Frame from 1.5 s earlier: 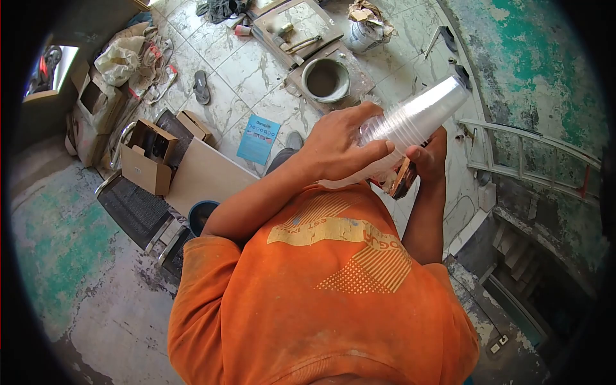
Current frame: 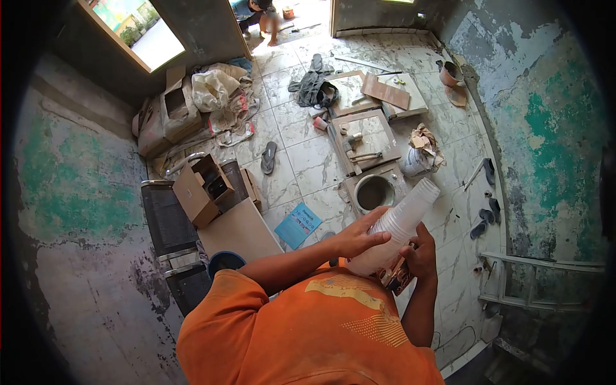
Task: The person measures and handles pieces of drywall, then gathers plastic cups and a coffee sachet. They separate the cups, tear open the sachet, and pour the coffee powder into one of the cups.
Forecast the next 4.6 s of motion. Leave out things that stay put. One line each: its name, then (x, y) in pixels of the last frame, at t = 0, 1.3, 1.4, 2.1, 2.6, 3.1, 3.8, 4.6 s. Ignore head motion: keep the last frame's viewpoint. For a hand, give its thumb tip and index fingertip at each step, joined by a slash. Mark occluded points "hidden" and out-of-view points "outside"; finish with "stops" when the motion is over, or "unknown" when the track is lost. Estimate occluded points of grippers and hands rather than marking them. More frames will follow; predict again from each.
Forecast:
stack of clear plastic cups: (406, 216) (324, 179) (358, 199) (417, 248) (453, 277) (479, 339) (502, 352) outside
clear plastic bag with pink print: (371, 258) (320, 239) (338, 252) (370, 269) (410, 288) (462, 339) (504, 343) (503, 382)
red coffee sachets: (397, 275) (381, 262) (388, 263) (405, 290) (413, 310) (428, 345) (467, 350) (475, 381)
left hand: (390, 239)/(394, 210) (308, 214)/(320, 181) (341, 228)/(351, 196) (405, 257)/(406, 238) (434, 285)/(438, 267) (476, 341)/(472, 327) (504, 351)/(505, 345) outside
right hand: (404, 249)/(405, 216) (383, 244)/(387, 210) (393, 241)/(390, 210) (428, 258)/(419, 239) (451, 297)/(452, 266) (473, 349)/(476, 334) (500, 351)/(500, 349) outside

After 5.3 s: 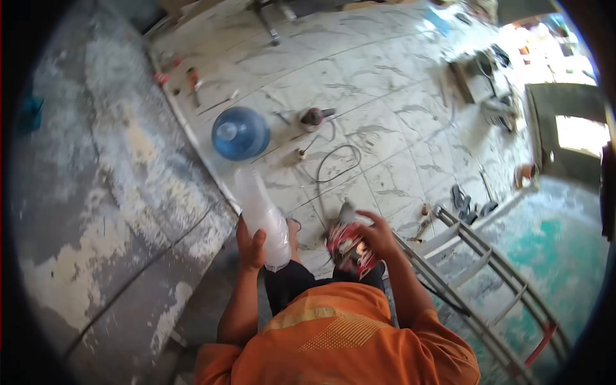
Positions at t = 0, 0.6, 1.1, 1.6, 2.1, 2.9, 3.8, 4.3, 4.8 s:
stack of clear plastic cups: (260, 210) (321, 182) (295, 241) (292, 290) (342, 280) (342, 274) (337, 275) stops
clear plastic bag with pink print: (275, 248) (321, 207) (286, 252) (283, 288) (317, 278) (324, 268) stops
red coffee sachets: (350, 248) (332, 234) (310, 280) (282, 293) (292, 292) stops
left hand: (261, 232)/(258, 208) (320, 200)/(320, 183) (291, 245)/(297, 232) (293, 302)/(304, 287) (331, 286)/(340, 272) (329, 279)/(338, 263) (326, 277)/(334, 263) stops
right hand: (352, 224)/(353, 214) (341, 222)/(344, 213) (306, 288)/(318, 279) (285, 304)/(288, 297) (331, 290)/(347, 286) (336, 283)/(351, 272) (328, 281)/(345, 271) stops

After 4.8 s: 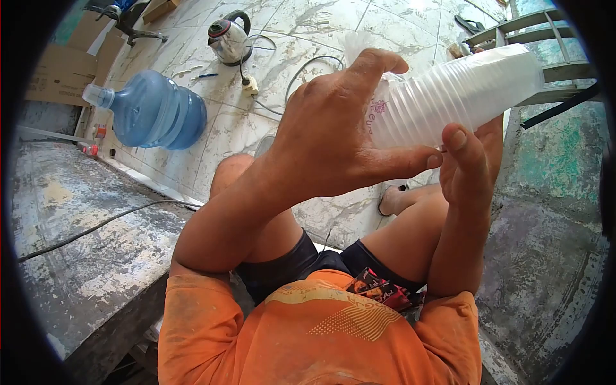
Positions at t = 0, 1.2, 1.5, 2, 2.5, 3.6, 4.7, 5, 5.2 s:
stack of clear plastic cups: (454, 96) (456, 97) (457, 99) (494, 101) (508, 108) (533, 134) (501, 109) (500, 109) (493, 112)
clear plastic bag with pink print: (377, 114) (378, 113) (381, 114) (378, 110) (364, 109) (416, 151) (375, 203) (408, 199) (417, 203)
left hand: (419, 160)/(395, 71) (422, 153)/(402, 70) (422, 148)/(406, 68) (411, 155)/(404, 70) (394, 161)/(383, 76) (416, 186)/(435, 134) (416, 170)/(408, 153) (419, 170)/(409, 151) (425, 167)/(407, 143)
right hand: (454, 121)/(459, 71) (462, 121)/(460, 73) (446, 123)/(452, 77) (496, 115)/(496, 74) (507, 123)/(507, 82) (520, 138)/(526, 97) (508, 127)/(476, 75) (493, 124)/(473, 78) (494, 122)/(468, 77)

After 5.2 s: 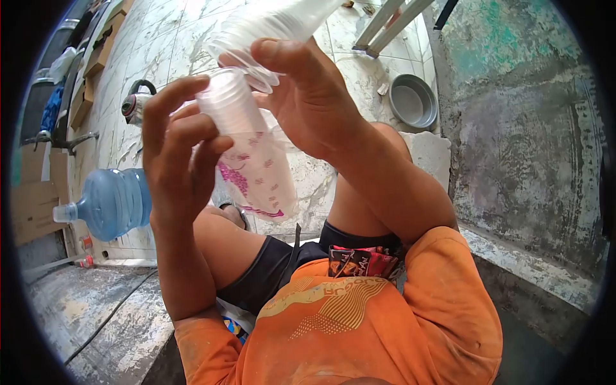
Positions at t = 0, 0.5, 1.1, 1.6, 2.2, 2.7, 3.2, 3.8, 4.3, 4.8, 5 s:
stack of clear plastic cups: (274, 34) (312, 25) (333, 9) (317, 18) (286, 24) (261, 30) (261, 22) (340, 10) (358, 2) (372, 4) (393, 1)
clear plastic bag with pink print: (252, 168) (267, 144) (266, 134) (232, 123) (147, 189) (127, 228) (111, 213) (266, 209) (179, 185) (194, 141) (46, 111)
left hand: (238, 133)/(210, 127) (255, 140)/(223, 132) (256, 122)/(241, 91) (237, 138)/(215, 100) (127, 183)/(126, 171) (108, 236)/(105, 232) (94, 219)/(102, 207) (213, 188)/(230, 176) (212, 191)/(209, 189) (141, 126)/(148, 127) unknown
right hand: (262, 44)/(247, 27) (293, 33)/(283, 22) (336, 13)/(308, 10) (307, 18)/(299, 4) (284, 42)/(266, 18) (259, 43)/(250, 26) (243, 52)/(241, 34) (327, 23)/(309, 11) (335, 20)/(325, 1) (362, 26)/(336, 8) (384, 18)/(356, 2)

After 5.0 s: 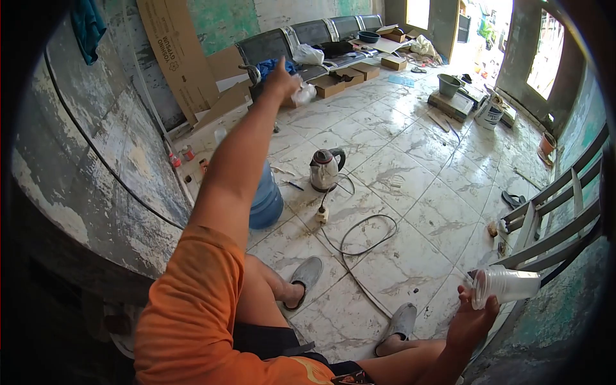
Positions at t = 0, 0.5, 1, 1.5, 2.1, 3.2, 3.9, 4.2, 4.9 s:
stack of clear plastic cups: (505, 287) (486, 272) (498, 264) (438, 286) (370, 275) (330, 302) (355, 266) (346, 258) (369, 238)
red coffee sachets: (352, 379) (352, 379) (347, 384) outside outside outside stops
left hand: (304, 82)/(292, 68) (370, 270)/(390, 250) outside (329, 374)/(343, 367) (335, 384)/(342, 381) (326, 306)/(335, 285) (318, 226)/(326, 206) (317, 218)/(314, 215) (324, 201)/(321, 201)
right hand: (494, 296)/(494, 273) (472, 283)/(474, 262) (494, 268)/(494, 249) (448, 275)/(450, 254) (368, 298)/(367, 269) (322, 317)/(348, 289) (353, 272)/(371, 265) (349, 256)/(358, 257) (374, 230)/(379, 239)

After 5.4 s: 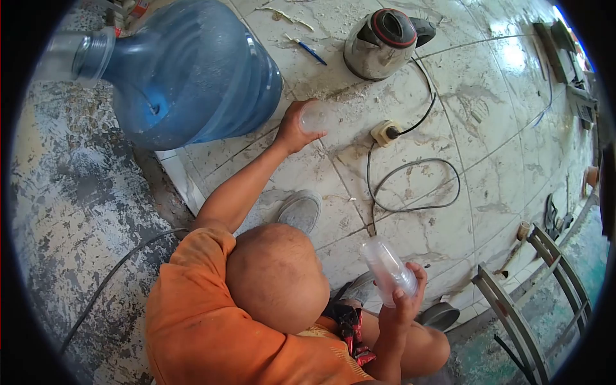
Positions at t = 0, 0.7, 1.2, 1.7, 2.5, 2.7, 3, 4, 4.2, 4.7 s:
stack of clear plastic cups: (390, 271) (368, 257) (395, 255) (392, 278) (388, 278) (375, 272) (380, 261) (374, 267) (373, 266) (368, 259)
single clear plastic cup: hidden hidden (351, 175) (335, 151) hidden hidden hidden hidden (341, 145) (341, 145)
single clear plastic cup: hidden hidden hidden hidden hidden hidden (339, 221) (284, 149) (288, 146) (278, 151)
left hand: (323, 133)/(316, 105) (349, 264)/(380, 247) (353, 196)/(353, 161) (342, 163)/(332, 135) (356, 282)/(395, 263) (353, 278)/(384, 259) (334, 241)/(344, 211) (297, 160)/(277, 137) (297, 156)/(279, 133) (286, 163)/(267, 144)
right hand: (401, 290)/(410, 264) (363, 264)/(382, 252) (400, 269)/(415, 256) (392, 291)/(408, 276) (374, 281)/(396, 266) (369, 280)/(389, 265) (382, 276)/(398, 260) (373, 278)/(390, 263) (373, 276)/(390, 261) (366, 268)/(385, 253)

